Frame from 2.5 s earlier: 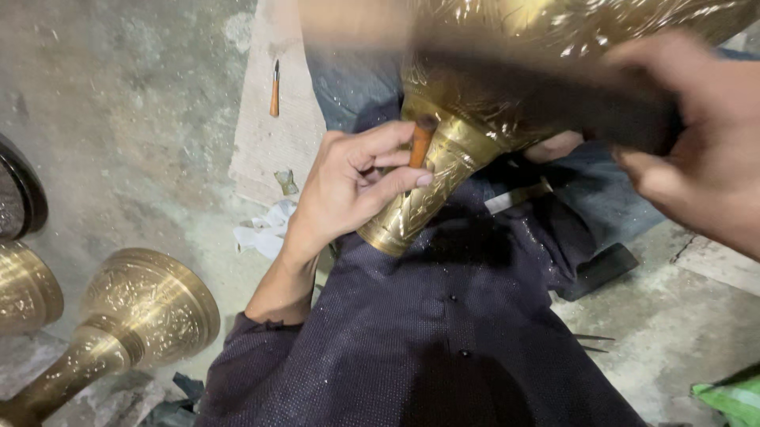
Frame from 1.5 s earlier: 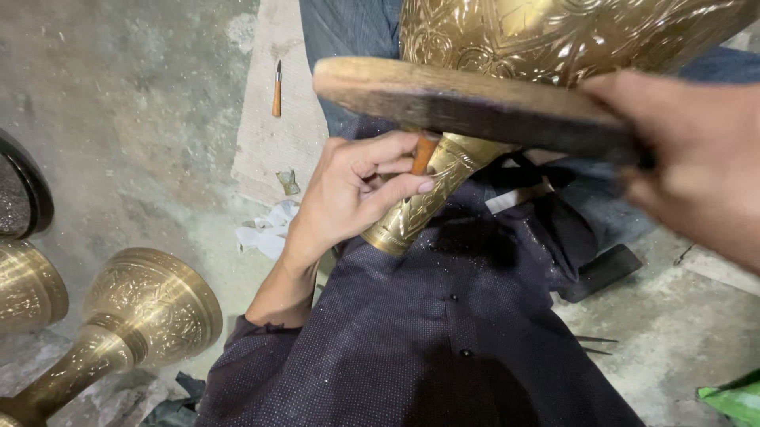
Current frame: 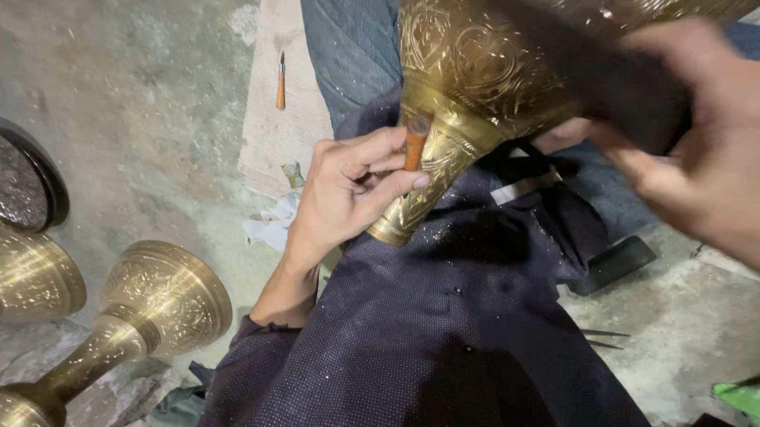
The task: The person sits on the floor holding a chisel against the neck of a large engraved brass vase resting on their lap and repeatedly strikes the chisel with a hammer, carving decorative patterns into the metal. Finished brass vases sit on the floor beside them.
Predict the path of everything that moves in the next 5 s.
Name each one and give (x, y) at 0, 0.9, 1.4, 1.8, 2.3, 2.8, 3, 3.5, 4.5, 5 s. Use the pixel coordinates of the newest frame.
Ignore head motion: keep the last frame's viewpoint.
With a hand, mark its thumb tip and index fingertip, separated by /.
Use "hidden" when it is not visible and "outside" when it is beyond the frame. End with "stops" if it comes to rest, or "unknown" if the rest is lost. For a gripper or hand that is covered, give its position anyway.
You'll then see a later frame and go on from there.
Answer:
orange-handled chisel: (414, 147) (417, 158) (418, 166) (421, 167) (420, 173) (416, 180) (418, 188) (420, 187) (427, 196) (348, 116)
wooden mallet stick: (582, 65) (637, 72) (598, 77) (502, 101) (673, 94) (466, 118) (461, 151) (622, 105) (491, 115) (734, 98)
left hand: (422, 175)/(426, 138) (424, 182)/(427, 140) (424, 190)/(427, 146) (427, 196)/(427, 163) (423, 196)/(423, 155) (424, 202)/(421, 168) (425, 204)/(423, 179) (422, 210)/(421, 174) (427, 221)/(429, 189) (372, 142)/(360, 116)
right hand: (579, 132)/(568, 57) (592, 153)/(590, 73) (617, 157)/(584, 109) (609, 168)/(582, 109) (620, 171)/(607, 115) (591, 165)/(591, 119) (587, 175)/(574, 119) (601, 188)/(602, 133) (586, 187)/(591, 136) (608, 154)/(646, 150)

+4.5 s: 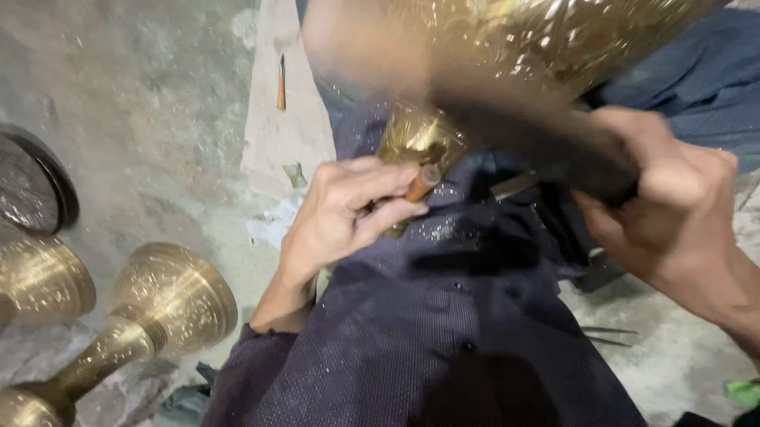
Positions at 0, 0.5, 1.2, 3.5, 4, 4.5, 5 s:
orange-handled chisel: (420, 186) (341, 109) (377, 113) outside outside outside outside
wooden mallet stick: (481, 101) (727, 71) (717, 97) (570, 131) stops
large engraved brass vase: (522, 42) (522, 42) (522, 42) outside outside outside outside
left hand: (422, 212)/(423, 178) (365, 134)/(353, 108) (390, 147)/(392, 114) outside outside outside outside
right hand: (581, 173)/(585, 121) (603, 140)/(641, 134) (588, 178)/(600, 185) outside outside outside (557, 369)/(516, 347)

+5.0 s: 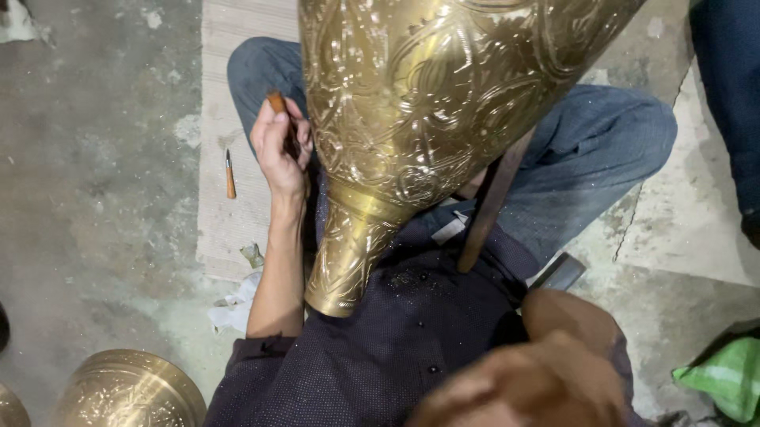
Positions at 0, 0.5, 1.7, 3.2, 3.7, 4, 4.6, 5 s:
orange-handled chisel: (279, 108) (273, 150) (336, 180) (344, 189) (342, 189) (342, 190) (339, 194) (336, 193)
wooden mallet stick: (494, 199) (494, 199) (625, 167) (430, 136) (424, 142) (411, 136) (414, 127) (434, 107)
large engraved brass vase: (427, 95) (404, 115) stops
left hand: (278, 113)/(296, 114) (278, 158)/(286, 148) (351, 203)/(345, 159) (356, 210)/(354, 167) (354, 211)/(351, 169) (352, 210)/(348, 171) (351, 212)/(345, 172) (352, 214)/(345, 178)
right hand: outside (536, 229)/(543, 221) (561, 215)/(582, 208) (551, 167)/(524, 133) (522, 166)/(500, 121) (543, 166)/(517, 129) (519, 142)/(501, 110) (514, 151)/(498, 106)

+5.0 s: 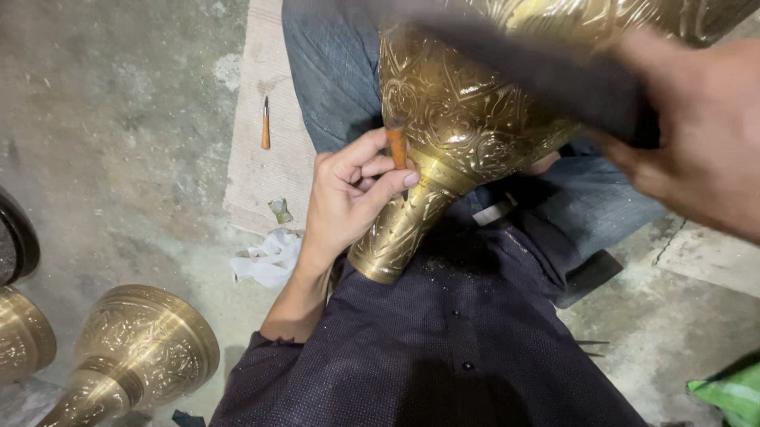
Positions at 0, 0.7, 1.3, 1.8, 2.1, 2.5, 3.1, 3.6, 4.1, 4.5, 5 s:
orange-handled chisel: (399, 149) (395, 156) (396, 159) (395, 165) (396, 170) (398, 176) (400, 183) (407, 192) (404, 193) (410, 202) (417, 204)
wooden mallet stick: (522, 65) (489, 59) (517, 50) (506, 51) (486, 76) (501, 115) (499, 117) (493, 148) (491, 100) (497, 161) (461, 161)
left hand: (413, 175)/(411, 134) (414, 179)/(406, 138) (416, 181)/(405, 138) (417, 186)/(406, 146) (419, 190)/(405, 150) (420, 192)/(405, 158) (421, 198)/(407, 166) (424, 200)/(410, 169) (425, 206)/(411, 178) (429, 207)/(409, 219) (432, 214)/(416, 217)
right hand: (611, 126)/(606, 70) (632, 112)/(602, 64) (601, 115)/(588, 64) (626, 116)/(600, 57) (625, 121)/(601, 76) (640, 118)/(604, 89) (636, 118)/(617, 76) (636, 136)/(628, 103) (628, 156)/(618, 101) (620, 157)/(613, 124) (644, 164)/(636, 130)

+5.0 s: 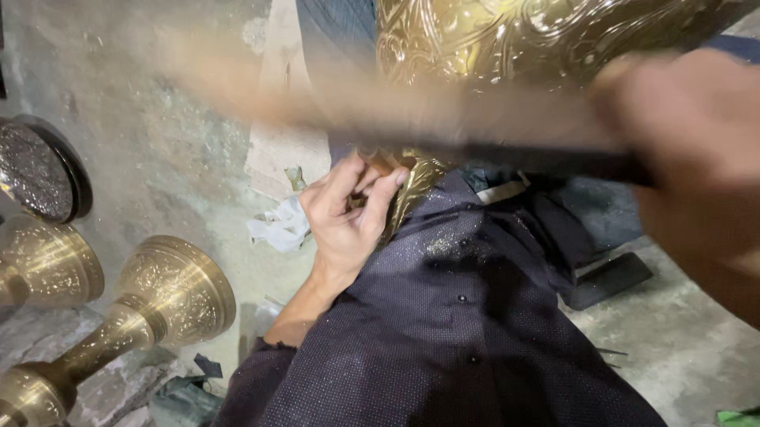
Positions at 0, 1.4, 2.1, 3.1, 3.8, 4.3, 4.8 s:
orange-handled chisel: (380, 161) (385, 147) hidden hidden (414, 137) (411, 138) (418, 152)
wooden mallet stick: (422, 116) (508, 56) (412, 116) (459, 153) (705, 89) (615, 91) (562, 91)
left hand: (395, 172)/(377, 174) (414, 165)/(397, 135) (394, 169)/(381, 179) (397, 183)/(386, 177) (421, 168)/(426, 114) (418, 167)/(421, 109) (421, 182)/(428, 135)
right hand: (614, 127)/(607, 86) (670, 153)/(707, 97) (683, 168)/(669, 89) (640, 165)/(613, 114) (585, 200)/(614, 180) (622, 193)/(663, 158) (595, 192)/(613, 146)

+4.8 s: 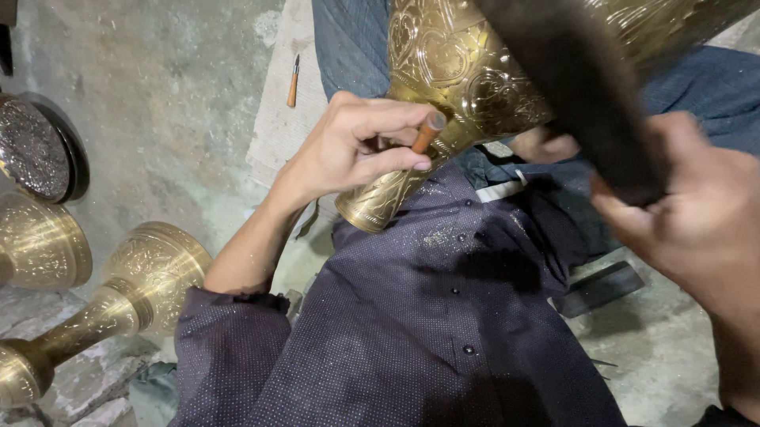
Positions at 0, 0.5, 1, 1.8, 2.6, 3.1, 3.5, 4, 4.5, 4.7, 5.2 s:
orange-handled chisel: (425, 135) (437, 140) (436, 145) (435, 144) (434, 148) (435, 152) (435, 155) stops
wooden mallet stick: (570, 83) (617, 101) (621, 110) (604, 107) (568, 108) (486, 108) (626, 110) (667, 119) (581, 130) (491, 124) (487, 126)
left hand: (426, 166)/(436, 118) (434, 169)/(459, 125) (427, 181)/(448, 145) (428, 175)/(457, 137) (427, 179)/(454, 145) (424, 180)/(454, 141) (424, 185)/(447, 150) (424, 188)/(452, 149) (424, 189)/(450, 156) (423, 187)/(444, 159) (426, 188)/(453, 156)
right hand: (598, 185)/(618, 139) (576, 200)/(610, 167) (570, 179)/(593, 158) (583, 181)/(603, 144) (553, 172)/(572, 128) (560, 192)/(566, 148) (559, 191)/(578, 163) (565, 187)/(593, 163) (569, 199)/(587, 163) (572, 205)/(575, 167) (573, 205)/(594, 174)

